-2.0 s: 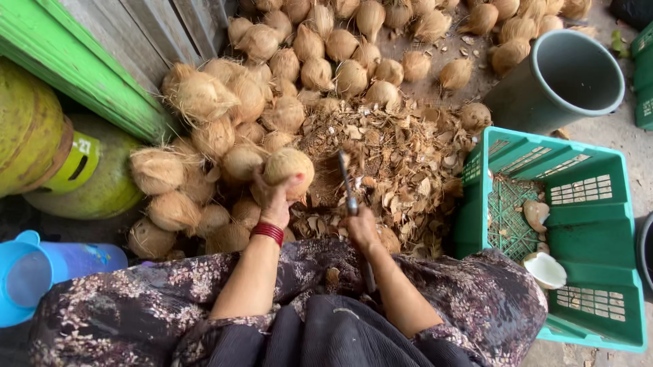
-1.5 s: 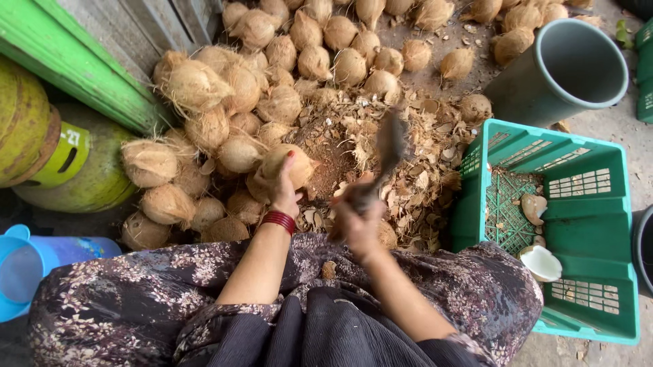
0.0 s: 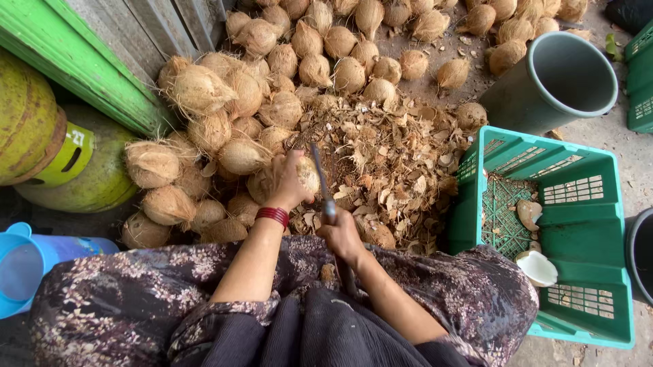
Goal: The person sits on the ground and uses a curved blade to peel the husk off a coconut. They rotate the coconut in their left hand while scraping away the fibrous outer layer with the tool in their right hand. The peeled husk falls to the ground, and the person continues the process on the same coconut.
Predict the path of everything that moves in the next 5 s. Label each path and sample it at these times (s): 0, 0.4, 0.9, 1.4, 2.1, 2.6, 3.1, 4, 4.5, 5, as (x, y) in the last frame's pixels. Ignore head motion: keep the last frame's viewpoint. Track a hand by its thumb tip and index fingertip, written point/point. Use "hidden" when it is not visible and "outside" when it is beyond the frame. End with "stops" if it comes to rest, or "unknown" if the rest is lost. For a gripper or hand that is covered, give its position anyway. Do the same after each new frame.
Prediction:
curved metal blade with handle: (323, 186) (348, 188) (326, 191) (324, 189) (326, 190) (332, 192) (325, 188) (322, 186) (313, 183) (337, 172)
right hand: (319, 220)/(324, 217) (320, 218)/(325, 218) (320, 220)/(325, 219) (314, 233)/(318, 225) (322, 229)/(322, 222) (326, 228)/(326, 225) (320, 229)/(321, 223) (324, 232)/(323, 222) (324, 225)/(319, 214) (335, 221)/(338, 216)

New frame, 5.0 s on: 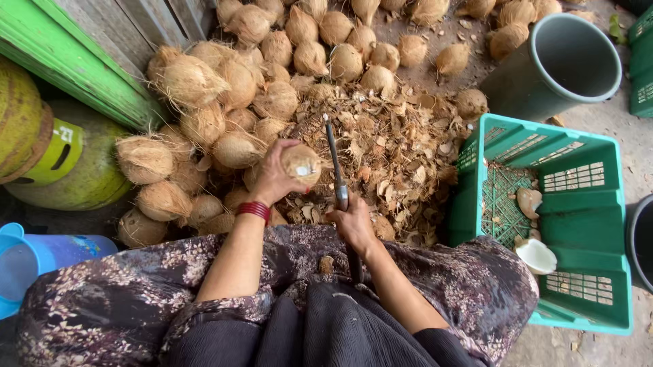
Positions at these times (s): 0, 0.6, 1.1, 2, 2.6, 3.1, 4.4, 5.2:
curved metal blade with handle: (336, 168) (332, 164) (325, 171) (329, 182) (328, 162) (332, 181) (316, 168) (329, 183)
left hand: (313, 190)/(299, 146) (320, 192)/(303, 148) (317, 192)/(307, 148) (316, 193)/(301, 147) (314, 195)/(300, 150) (307, 198)/(300, 151) (312, 198)/(297, 148) (309, 197)/(290, 156)
right hand: (334, 218)/(337, 213) (329, 217)/(333, 215) (327, 220)/(328, 215) (324, 224)/(327, 219) (327, 222)/(331, 217) (330, 223)/(331, 214) (322, 222)/(323, 217) (324, 225)/(328, 220)

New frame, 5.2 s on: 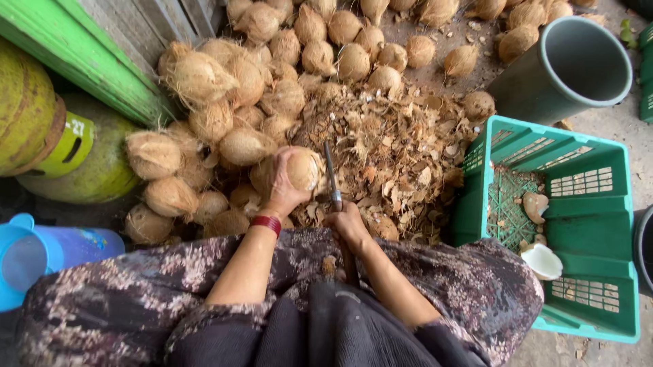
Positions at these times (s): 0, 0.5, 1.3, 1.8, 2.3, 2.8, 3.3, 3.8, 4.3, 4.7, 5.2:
partly peeled coconut: (301, 170) (302, 170) (300, 170) (303, 176) (306, 171) (310, 168) (310, 167) (308, 168) (310, 170) stops
curved metal blade with handle: (333, 177) (326, 174) (337, 178) (324, 183) (319, 171) (337, 175) (345, 172) (342, 173) (318, 171) (341, 171) (341, 177)
left hand: (313, 191)/(295, 150) (314, 191)/(307, 148) (319, 195)/(301, 150) (313, 201)/(298, 154) (325, 190)/(298, 152) (320, 191)/(303, 148) (319, 189)/(301, 144) (318, 190)/(301, 147) (327, 184)/(302, 149) (318, 192)/(313, 143) (321, 196)/(314, 149)

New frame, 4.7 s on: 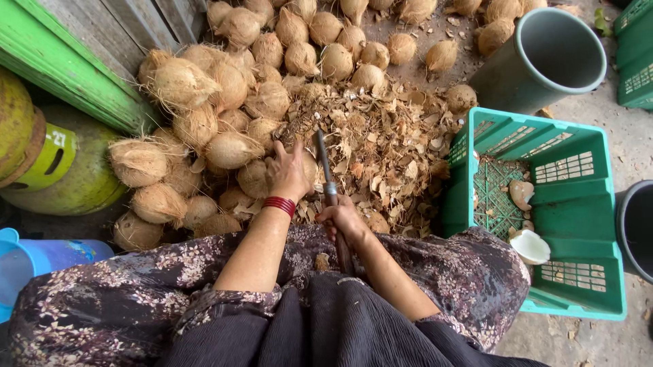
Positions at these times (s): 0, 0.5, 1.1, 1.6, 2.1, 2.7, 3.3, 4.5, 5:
partly peeled coconut: (301, 170) (300, 169) (297, 173) (293, 172) (296, 170) (285, 170) (280, 168) (293, 173) (293, 171)
curved metal blade with handle: (326, 170) (327, 176) (324, 178) (320, 177) (319, 169) (308, 174) (325, 177) (314, 178) (320, 162)
left hand: (305, 193)/(298, 145) (309, 196)/(299, 151) (305, 189)/(299, 153) (297, 191)/(299, 150) (297, 187)/(293, 152) (297, 189)/(284, 147) (303, 183)/(271, 151) (297, 193)/(295, 157) (303, 193)/(293, 155)
right hand: (319, 217)/(325, 211) (320, 221)/(325, 217) (317, 220)/(320, 216) (318, 218)/(321, 215) (314, 217)/(319, 214) (312, 222)/(312, 213) (327, 223)/(330, 219) (319, 214)/(319, 211) (317, 211)/(323, 209)

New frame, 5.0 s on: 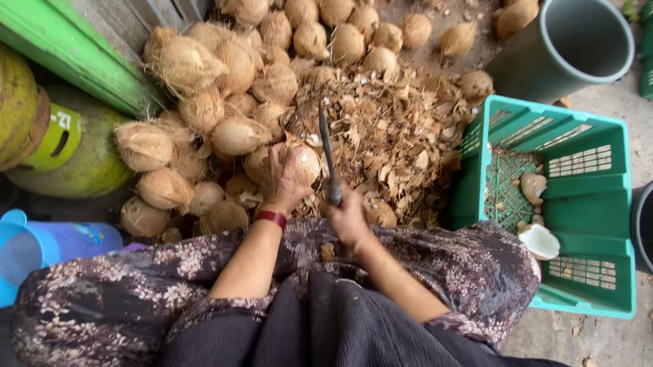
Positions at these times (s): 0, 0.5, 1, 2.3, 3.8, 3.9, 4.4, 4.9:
curved metal blade with handle: (329, 157) (329, 151) (315, 159) (307, 155) (319, 171) (317, 170) (317, 166) (323, 163)
left hand: (311, 188)/(300, 150) (307, 178)/(284, 138) (309, 179)/(289, 142) (312, 168)/(288, 137) (313, 187)/(293, 145) (311, 185)/(291, 144) (314, 178)/(291, 136) (309, 185)/(290, 140)
right hand: (324, 207)/(330, 205) (329, 206)/(337, 200) (315, 205)/(318, 196) (325, 207)/(324, 205) (326, 215)/(329, 210) (323, 218)/(326, 211) (320, 216)/(320, 207) (325, 210)/(326, 206)

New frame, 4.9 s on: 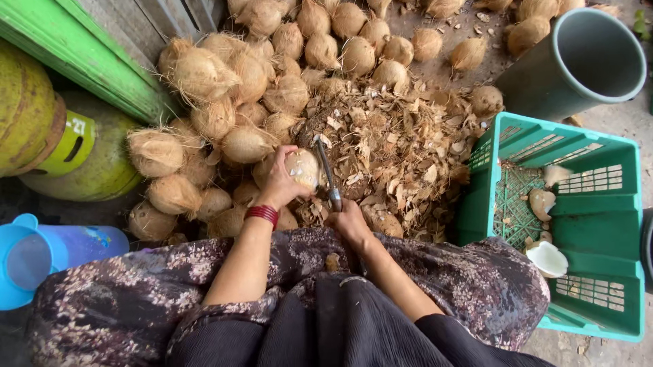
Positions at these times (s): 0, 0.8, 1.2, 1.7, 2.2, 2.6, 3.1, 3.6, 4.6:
curved metal blade with handle: (329, 175) (324, 166) (327, 178) (331, 184) (339, 177) (332, 189) (347, 178) (315, 173) (323, 170)

